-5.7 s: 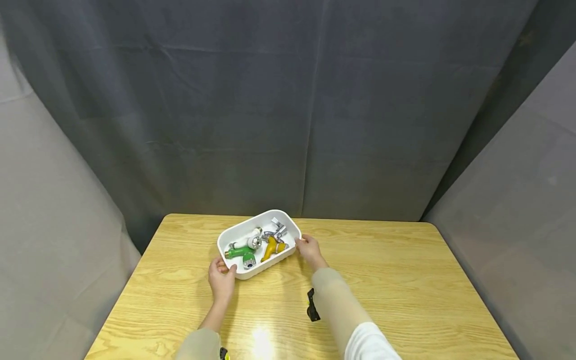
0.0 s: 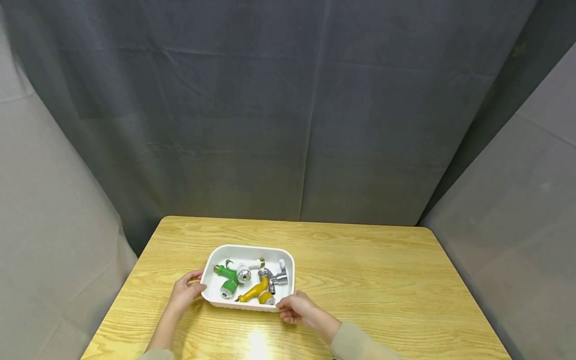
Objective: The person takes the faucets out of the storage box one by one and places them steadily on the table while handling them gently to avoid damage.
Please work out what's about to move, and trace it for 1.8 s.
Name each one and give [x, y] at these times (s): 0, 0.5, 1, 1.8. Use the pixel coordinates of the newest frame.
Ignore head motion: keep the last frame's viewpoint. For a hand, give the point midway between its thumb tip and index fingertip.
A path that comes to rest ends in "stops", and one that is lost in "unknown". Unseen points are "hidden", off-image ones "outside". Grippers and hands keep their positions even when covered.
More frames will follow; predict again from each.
right hand: [288, 302] [289, 301] [294, 298] [289, 256]

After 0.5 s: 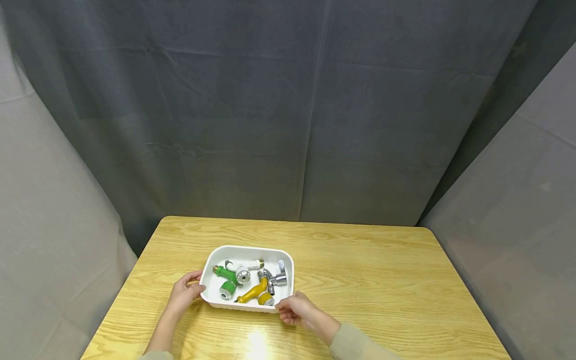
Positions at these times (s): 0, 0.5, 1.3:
right hand: [288, 302] [293, 299] [289, 257]

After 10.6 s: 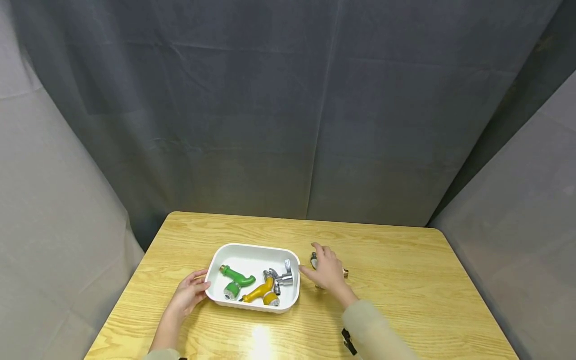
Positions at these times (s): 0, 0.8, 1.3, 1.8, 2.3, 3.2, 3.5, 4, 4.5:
right hand: [314, 253] [287, 260] [280, 270] [280, 273] [283, 277] stops

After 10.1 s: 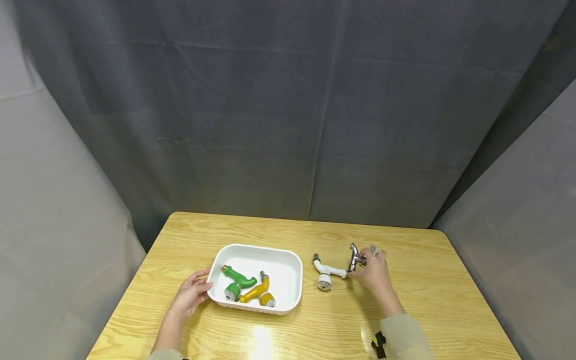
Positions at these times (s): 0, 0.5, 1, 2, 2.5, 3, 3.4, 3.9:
chrome faucet: [359, 259] [371, 271] [368, 279] [367, 283] stops
right hand: [361, 262] [372, 276] [370, 284] [369, 289] [367, 289] [368, 272] [355, 256] [322, 250]

